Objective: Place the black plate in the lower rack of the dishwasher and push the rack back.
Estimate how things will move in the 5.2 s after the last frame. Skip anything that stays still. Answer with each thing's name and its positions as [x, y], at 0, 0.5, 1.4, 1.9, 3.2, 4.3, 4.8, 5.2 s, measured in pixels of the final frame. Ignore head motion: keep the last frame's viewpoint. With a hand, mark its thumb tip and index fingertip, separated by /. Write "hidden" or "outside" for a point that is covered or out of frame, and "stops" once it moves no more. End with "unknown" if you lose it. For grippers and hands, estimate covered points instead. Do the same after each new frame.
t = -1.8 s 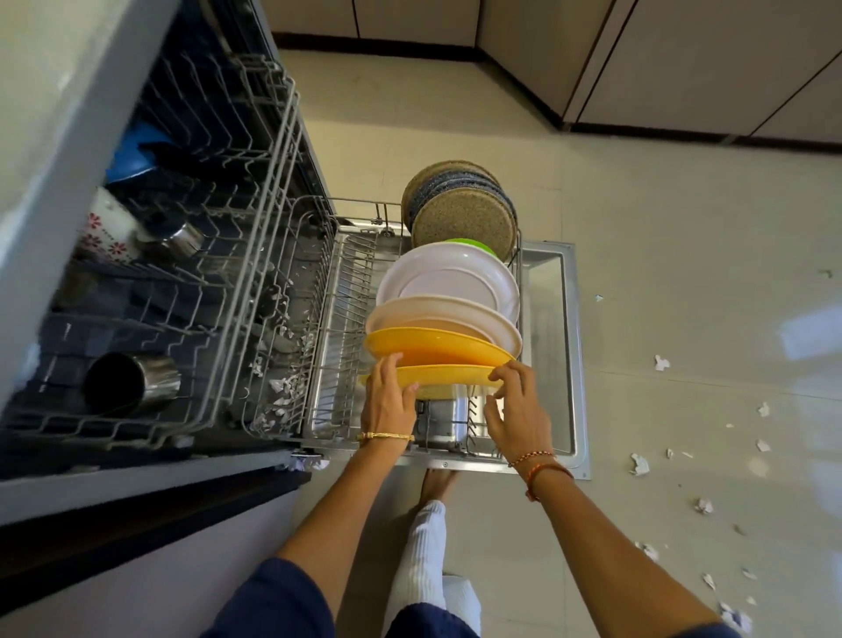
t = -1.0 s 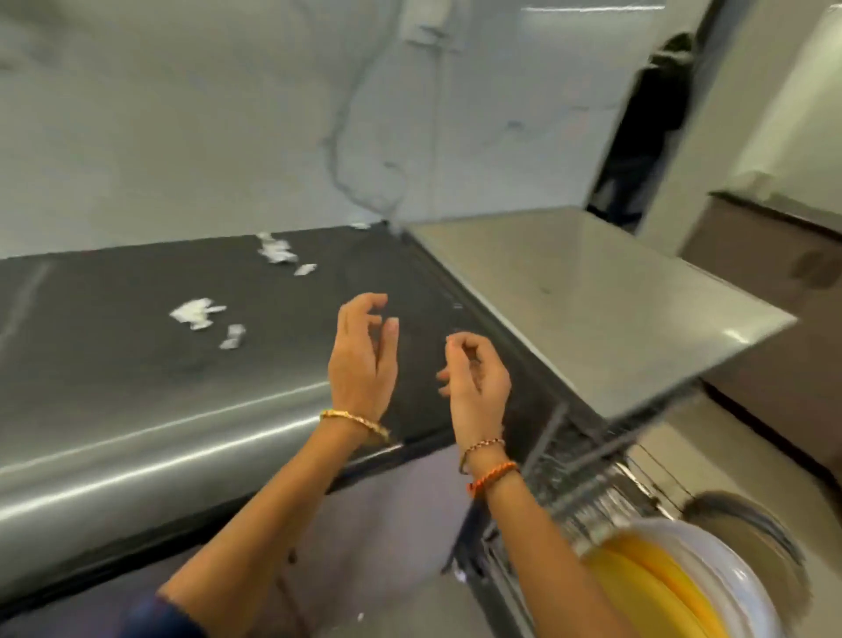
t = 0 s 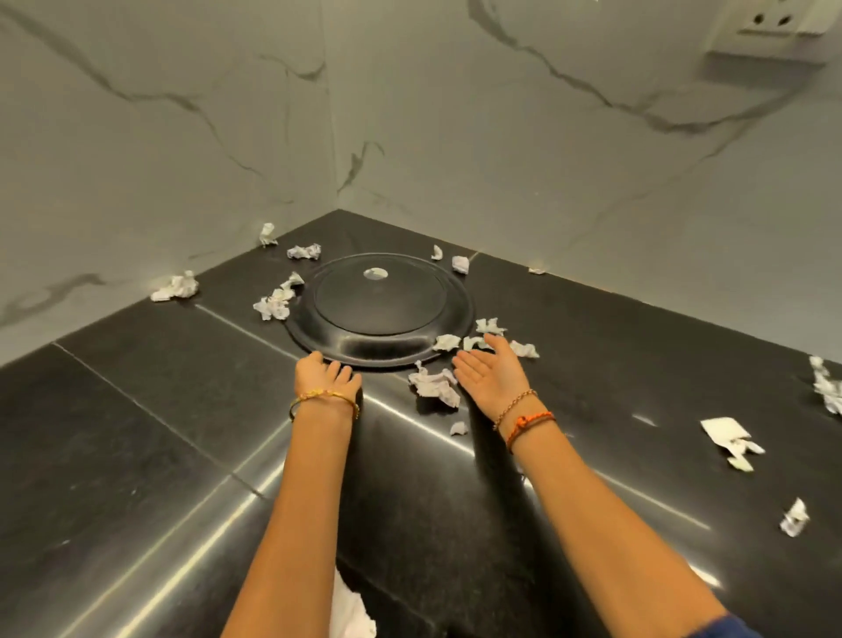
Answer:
black plate: [380, 306] [372, 271] [358, 239] [359, 251] [525, 213] hidden hidden hidden
left hand: [325, 357]/[339, 355] [318, 335]/[320, 337] [330, 277]/[327, 276] [351, 299]/[353, 293] [367, 183]/[353, 141] unknown
right hand: [480, 334]/[465, 350] [433, 304]/[424, 307] [403, 275]/[413, 273] [416, 300]/[434, 292] [594, 285]/[614, 271] unknown

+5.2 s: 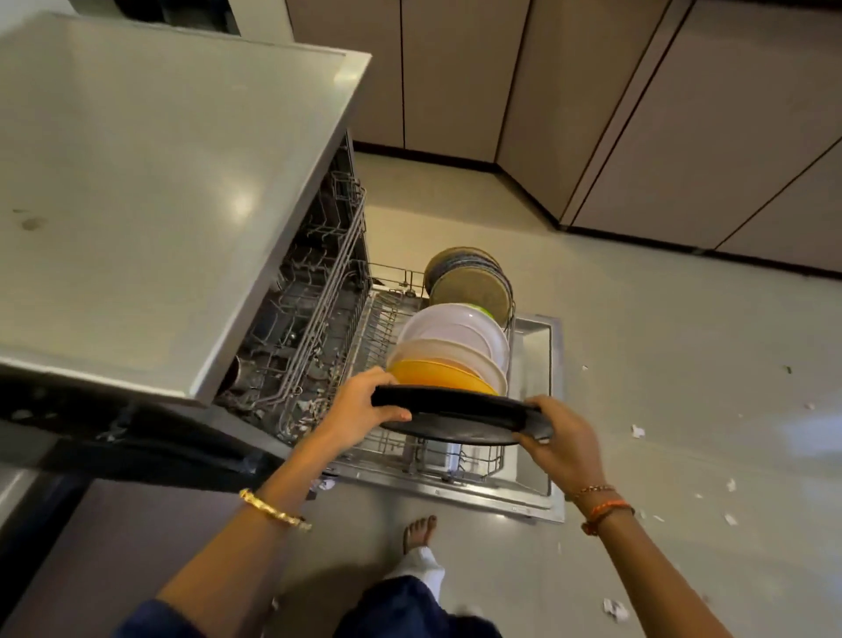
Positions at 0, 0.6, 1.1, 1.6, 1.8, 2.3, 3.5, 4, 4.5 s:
black plate: [460, 414] [440, 444] [431, 457] [436, 438] [440, 444] [440, 443] [418, 438] stops
left hand: [410, 418]/[403, 399] [408, 440]/[395, 425] [402, 455]/[395, 435] [405, 425]/[391, 406] [409, 428]/[398, 409] [408, 456]/[408, 409] [599, 307]/[595, 321] unknown
right hand: [511, 439]/[520, 412] [500, 463]/[496, 446] [486, 485]/[481, 471] [489, 436]/[485, 437] [486, 448]/[482, 450] [476, 446]/[481, 425] [688, 320]/[683, 314] [683, 301]/[689, 303] [591, 252]/[598, 253]

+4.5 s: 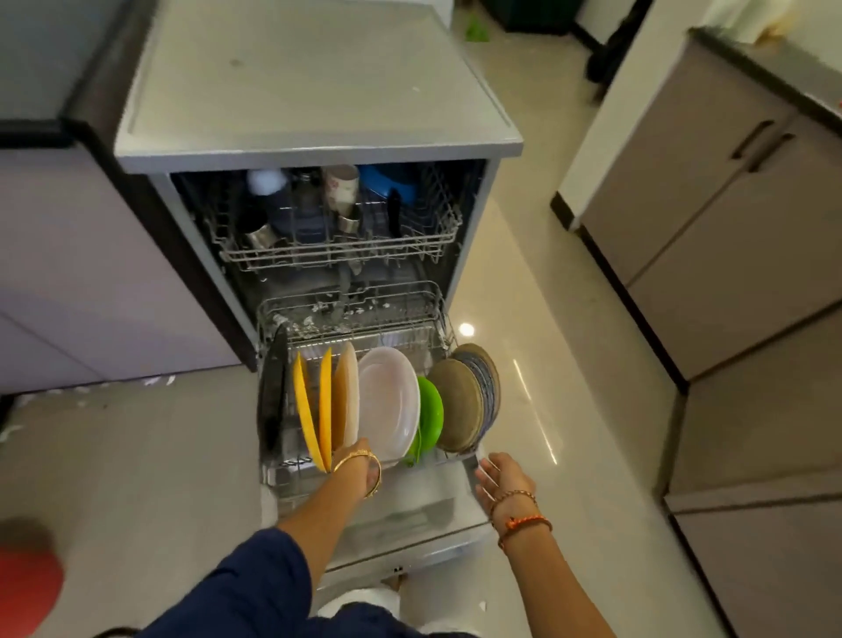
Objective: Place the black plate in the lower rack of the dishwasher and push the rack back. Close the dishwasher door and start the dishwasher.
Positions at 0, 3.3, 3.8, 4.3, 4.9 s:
lower wire dishwasher rack: [366, 395] hidden [353, 296] stops
steel dishwasher door: [382, 487] [382, 487] [382, 487] [371, 447] [364, 442]

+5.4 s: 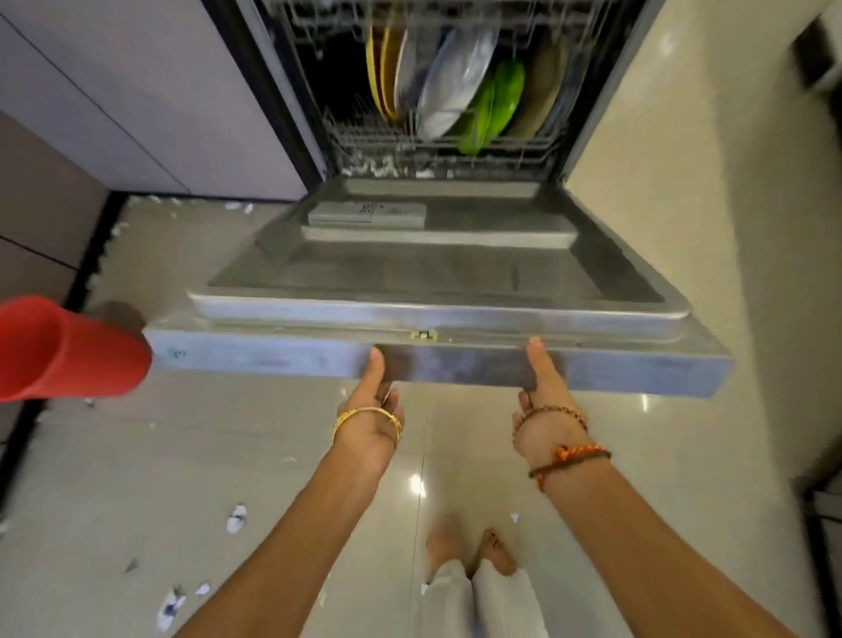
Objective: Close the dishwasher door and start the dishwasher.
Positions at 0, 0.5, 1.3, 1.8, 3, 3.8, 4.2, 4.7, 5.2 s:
steel dishwasher door: [441, 276] [445, 231] [444, 87] [445, 79] [445, 60] [443, 47] [443, 44] [442, 31] [433, 34]
left hand: [381, 351]/[388, 370] [387, 190]/[370, 222] outside outside outside outside outside outside outside
right hand: [524, 335]/[528, 373] [564, 169]/[565, 213] outside outside outside outside outside outside outside

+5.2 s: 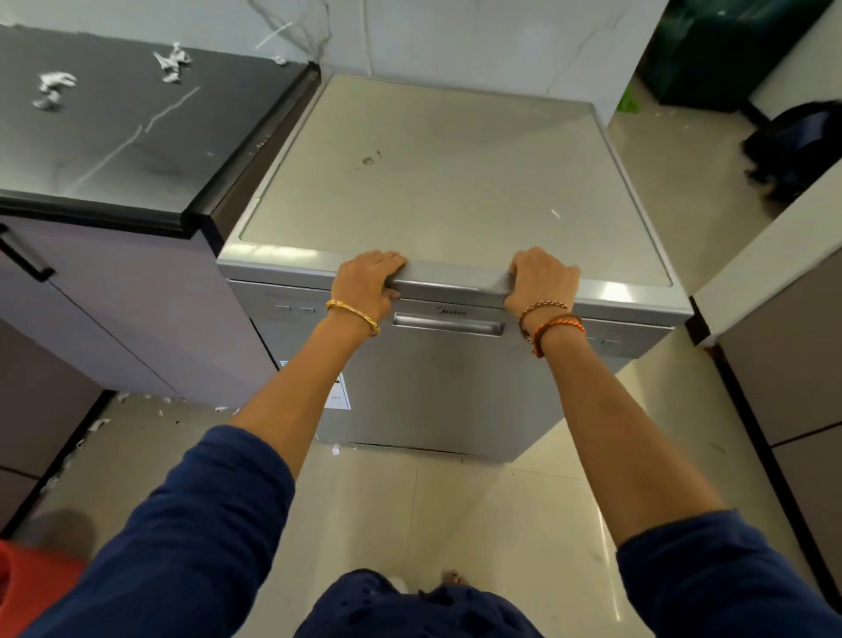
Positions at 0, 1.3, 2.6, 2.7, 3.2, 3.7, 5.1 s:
left hand: [391, 293]/[397, 258] [259, 114]/[256, 86] [280, 126]/[278, 130] [291, 147]/[298, 136] [286, 281]/[293, 205] [265, 338]/[261, 244] [286, 331]/[264, 252]
right hand: [520, 288]/[518, 270] outside outside outside [343, 223]/[374, 212] [348, 345]/[372, 247] [367, 339]/[363, 254]

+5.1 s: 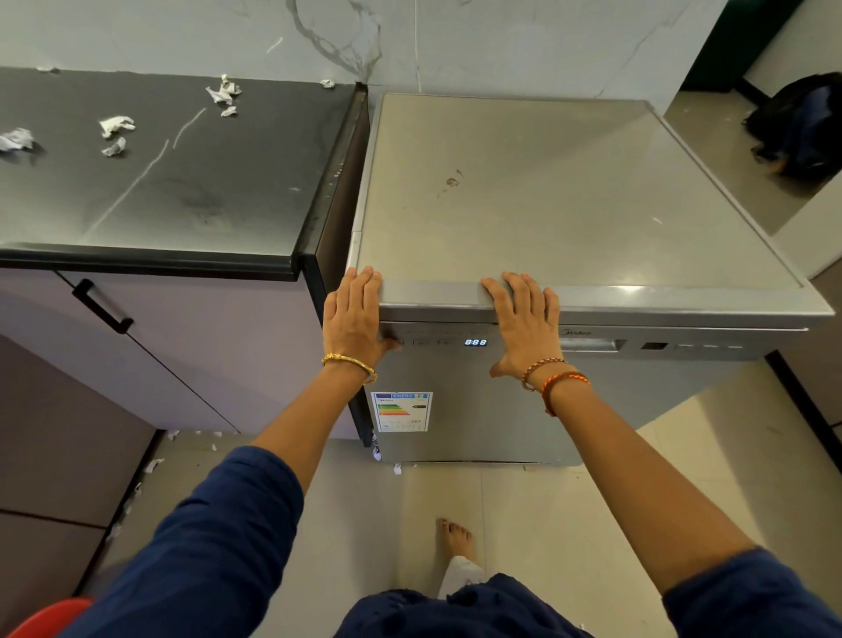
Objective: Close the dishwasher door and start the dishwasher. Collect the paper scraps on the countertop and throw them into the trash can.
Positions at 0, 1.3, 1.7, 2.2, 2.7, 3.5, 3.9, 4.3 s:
small white paper scrap: [229, 112] [229, 112] [229, 112] [229, 112] [229, 112] [180, 111] [189, 112] [193, 117]
crumpled white paper scrap: [222, 91] [222, 91] [222, 91] [222, 91] [222, 91] [220, 84] [214, 67] [200, 115]
left hand: [400, 365]/[375, 286] [390, 343]/[372, 268] [363, 333]/[369, 268] [226, 160]/[225, 162] [171, 99]/[183, 98] [159, 81]/[164, 83] [160, 80]/[181, 77] [171, 93]/[187, 80]
right hand: [486, 365]/[487, 281] [471, 341]/[488, 279] [444, 239]/[445, 245] [299, 116]/[301, 116] [223, 122]/[227, 92] [188, 73]/[200, 69] [184, 45]/[196, 65] [227, 38]/[224, 43]

